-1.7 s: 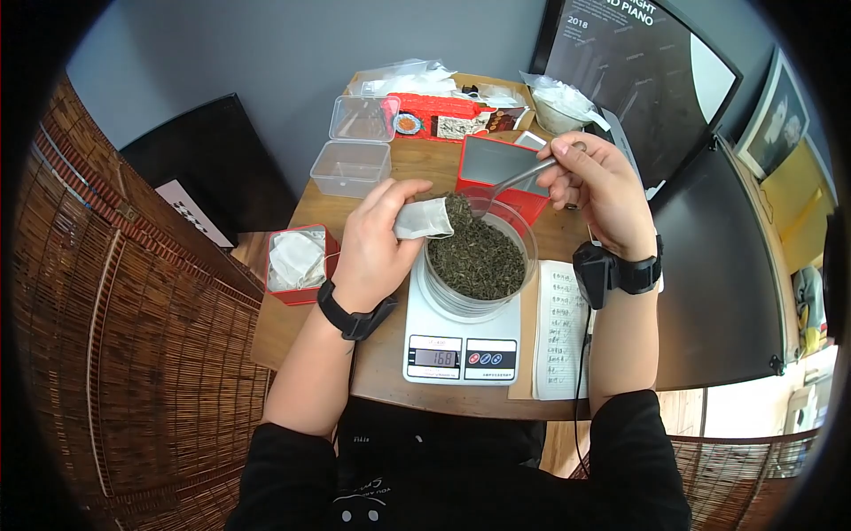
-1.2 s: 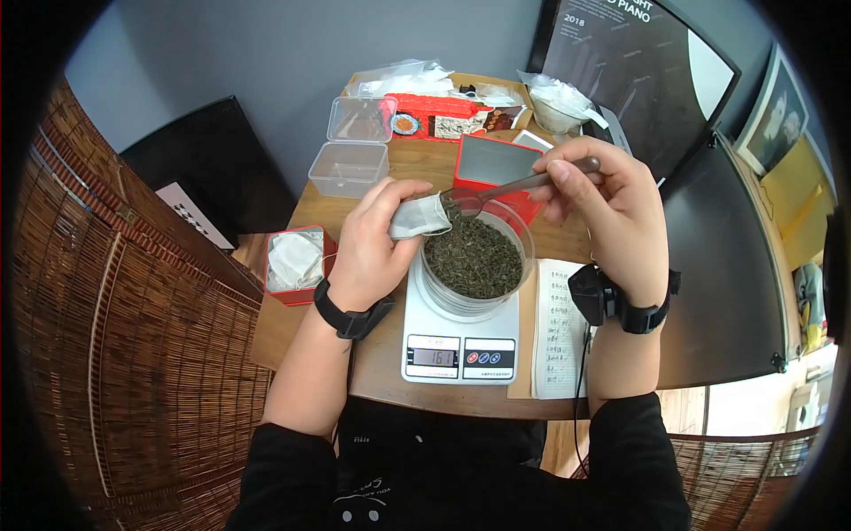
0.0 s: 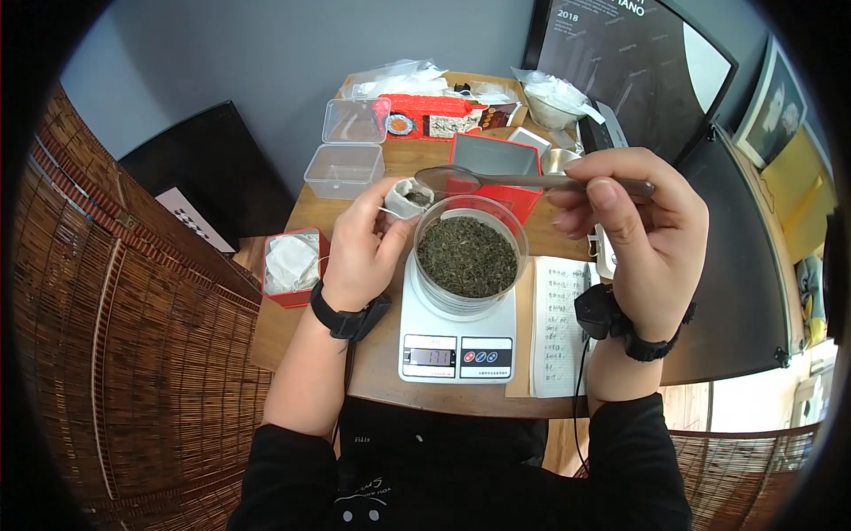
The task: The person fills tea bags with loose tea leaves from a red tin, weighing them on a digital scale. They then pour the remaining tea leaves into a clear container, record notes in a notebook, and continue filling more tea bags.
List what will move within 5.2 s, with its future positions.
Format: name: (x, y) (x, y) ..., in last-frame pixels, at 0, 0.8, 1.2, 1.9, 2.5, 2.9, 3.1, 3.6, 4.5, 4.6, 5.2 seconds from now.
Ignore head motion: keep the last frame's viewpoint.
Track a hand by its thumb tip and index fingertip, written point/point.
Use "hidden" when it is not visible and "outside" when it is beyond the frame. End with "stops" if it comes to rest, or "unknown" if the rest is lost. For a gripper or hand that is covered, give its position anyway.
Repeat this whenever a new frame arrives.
long-handled translucent grey spoon: (529, 182) (500, 199) (502, 198) (513, 172) (508, 167) (511, 197) (514, 201) (533, 207) (486, 211) (490, 207) (519, 162)
left hand: (408, 216)/(407, 184) (408, 224)/(414, 206) (424, 221)/(412, 222) (398, 222)/(409, 190) (412, 228)/(418, 192) (406, 231)/(423, 191) (404, 227)/(421, 192) (399, 211)/(404, 180) (407, 212)/(403, 191) (406, 211)/(403, 190) (407, 216)/(410, 195)
right hand: (589, 175)/(568, 166) (513, 187)/(514, 189) (518, 161)/(514, 180) (555, 129)/(538, 145) (545, 139)/(529, 148) (543, 191)/(536, 183) (541, 202)/(540, 191) (559, 183)/(560, 187) (508, 165)/(501, 189) (516, 160)/(506, 182) (568, 125)/(546, 138)

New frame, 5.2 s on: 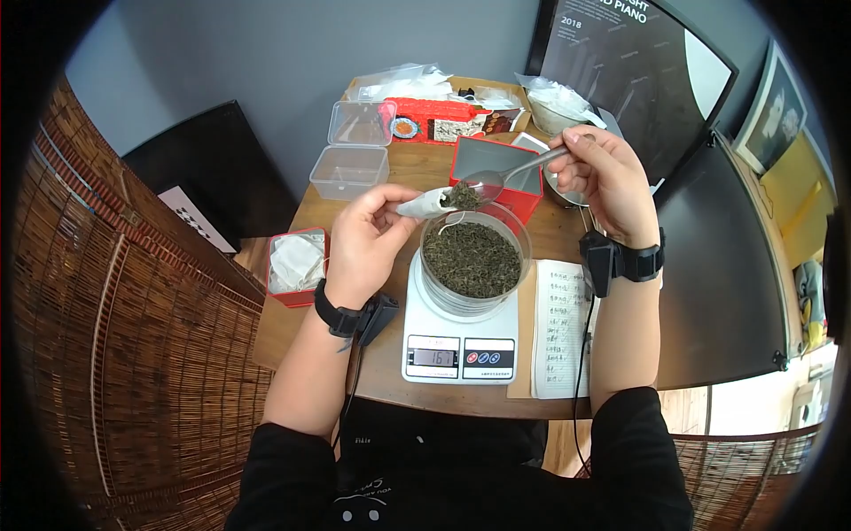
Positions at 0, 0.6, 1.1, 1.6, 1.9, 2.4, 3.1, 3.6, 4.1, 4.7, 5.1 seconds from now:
long-handled translucent grey spoon: (524, 166) (536, 187) (547, 196) (541, 187) (535, 197) (541, 196) (549, 214) (556, 209) (514, 239) (527, 235) (527, 235)
white drawstring tea bag: (427, 203) (440, 204) (428, 198) (424, 203) (424, 207) (430, 212) (422, 207) (416, 210) (390, 205) (433, 220) (529, 269)
left hand: (413, 217)/(416, 197) (420, 223)/(420, 199) (409, 217)/(419, 192) (385, 217)/(420, 200) (386, 217)/(417, 202) (392, 225)/(418, 206) (387, 223)/(414, 198) (386, 226)/(417, 200) (383, 213)/(384, 181) (409, 239)/(410, 214) (487, 296)/(482, 248)
right hand: (572, 131)/(551, 143) (572, 181)/(564, 175) (589, 218)/(588, 186) (583, 211)/(583, 176) (591, 219)/(583, 184) (592, 206)/(586, 184) (592, 234)/(598, 211) (623, 245)/(616, 207) (529, 225)/(536, 223) (495, 263)/(496, 172) (532, 260)/(537, 232)

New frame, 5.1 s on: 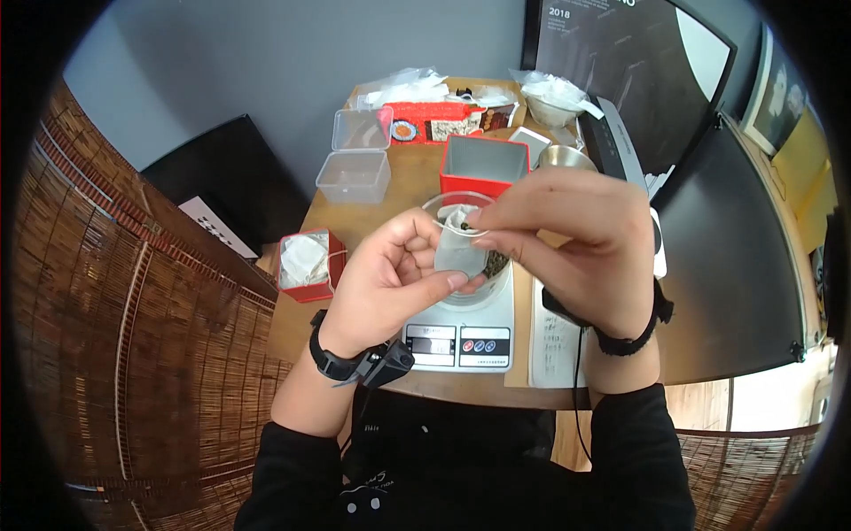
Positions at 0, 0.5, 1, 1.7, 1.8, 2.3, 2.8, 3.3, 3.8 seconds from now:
white drawstring tea bag: (459, 247) (451, 261) (429, 274) (357, 171) (368, 180) stops
left hand: (456, 280)/(448, 236) (463, 256)/(471, 233) (466, 290)/(462, 283) (348, 158)/(341, 151) (359, 176)/(352, 168) (455, 342)/(460, 330) (458, 340)/(460, 335) (418, 152)/(417, 150) (420, 196)/(423, 188)
right hand: (484, 242)/(482, 216) (506, 230)/(505, 215) (520, 245)/(521, 241) (601, 224)/(605, 210) (608, 222)/(611, 208) (619, 238)/(608, 219) (608, 244)/(606, 228) (598, 228)/(602, 211) (545, 216)/(546, 198)

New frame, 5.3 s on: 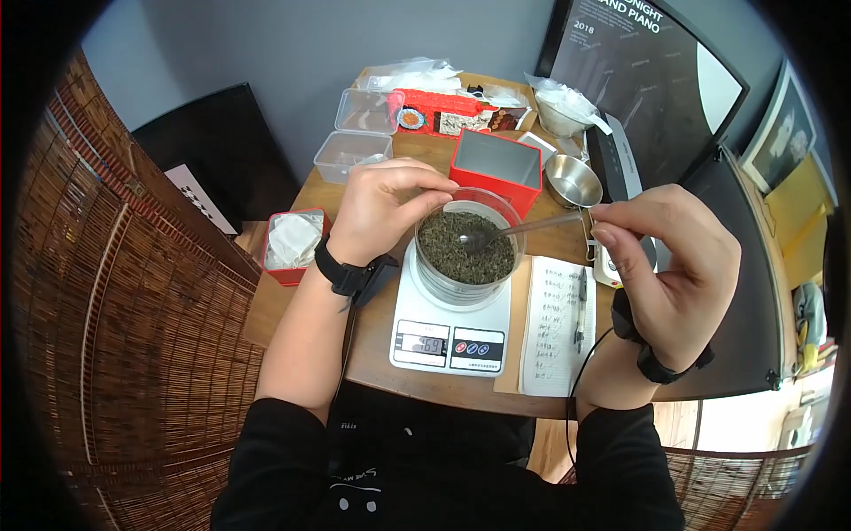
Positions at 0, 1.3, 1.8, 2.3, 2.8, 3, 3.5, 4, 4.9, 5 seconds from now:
white drawstring tea bag: hidden hidden hidden hidden hidden hidden (303, 236) (376, 136) (520, 195) (521, 182)
left hand: (443, 199)/(448, 187) (427, 187)/(439, 182) (431, 190)/(439, 185) (446, 195)/(450, 184) (388, 163)/(382, 154) (310, 213)/(300, 207) (295, 235)/(287, 234) (370, 166)/(349, 159) (481, 197)/(506, 174) (486, 185)/(512, 155)
right hand: (598, 235)/(610, 217) (598, 244)/(608, 220) (597, 244)/(607, 221) (598, 244)/(607, 221) (628, 242)/(639, 223) (641, 247)/(652, 230) (651, 260)/(663, 247) (609, 263)/(630, 225) (538, 215)/(536, 174) (525, 222)/(543, 140)

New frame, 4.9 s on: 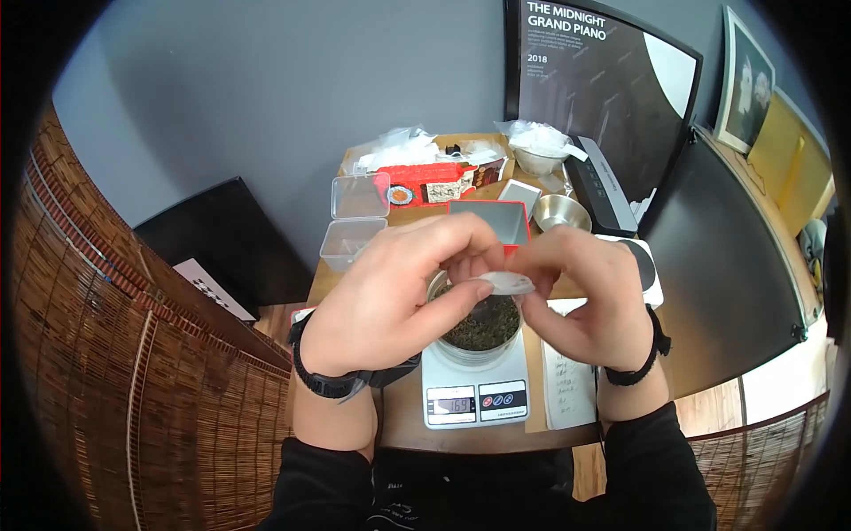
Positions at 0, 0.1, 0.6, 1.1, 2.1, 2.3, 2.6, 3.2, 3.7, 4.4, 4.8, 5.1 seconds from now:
long-handled translucent grey spoon: (517, 287) (517, 287) hidden hidden hidden hidden hidden (508, 292) (491, 279) (508, 268) (499, 273) (503, 264)
white drawstring tea bag: (503, 283) (500, 272) (496, 278) (496, 294) (483, 289) (462, 304) (452, 304) (415, 280) (421, 281) stops
left hand: (471, 291)/(487, 269) (472, 281)/(489, 252) (480, 277)/(488, 246) (481, 291)/(502, 273) (491, 322)/(495, 249) (491, 344)/(493, 267) (472, 308)/(461, 284) (449, 286)/(420, 277) stops
right hand: (522, 293)/(511, 264) (512, 302)/(511, 233) (517, 293)/(514, 267) (525, 291)/(539, 277) (503, 303)/(511, 287) (491, 306)/(496, 297) (471, 329)/(476, 309) (526, 281)/(541, 257) (493, 274)/(501, 267) (514, 250)/(514, 259) (498, 256)/(498, 268) (506, 239)/(502, 256)

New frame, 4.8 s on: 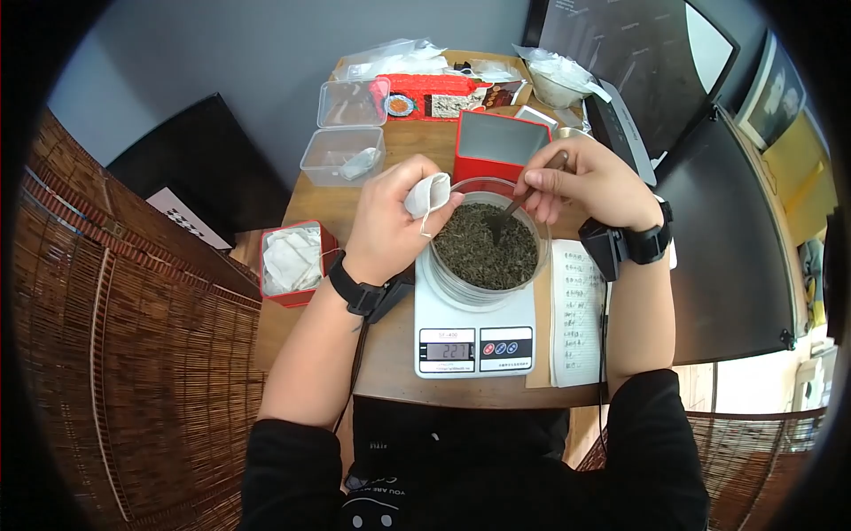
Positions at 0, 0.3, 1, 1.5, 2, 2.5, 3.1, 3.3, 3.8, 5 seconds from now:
long-handled translucent grey spoon: (521, 198) (526, 188) (535, 158) (533, 184) (560, 174) (532, 188) (534, 169) (531, 157) (528, 190) (526, 196)
white drawstring tea bag: (427, 195) (428, 194) (432, 194) (437, 194) (435, 191) (433, 189) (431, 191) (434, 193) (435, 196) (413, 183)
left hand: (460, 197)/(434, 190) (459, 198)/(432, 189) (436, 200)/(425, 180) (451, 203)/(436, 179) (463, 203)/(439, 181) (459, 196)/(437, 184) (460, 202)/(434, 184) (460, 205)/(436, 184) (454, 206)/(436, 180) (451, 184)/(431, 188)
right hand: (527, 175)/(523, 191) (537, 157)/(527, 178) (577, 113)/(554, 135) (544, 180)/(528, 173) (576, 178)/(565, 172) (533, 161)/(533, 182) (570, 123)/(554, 142) (581, 112)/(556, 130) (538, 194)/(533, 187) (530, 169)/(528, 188)

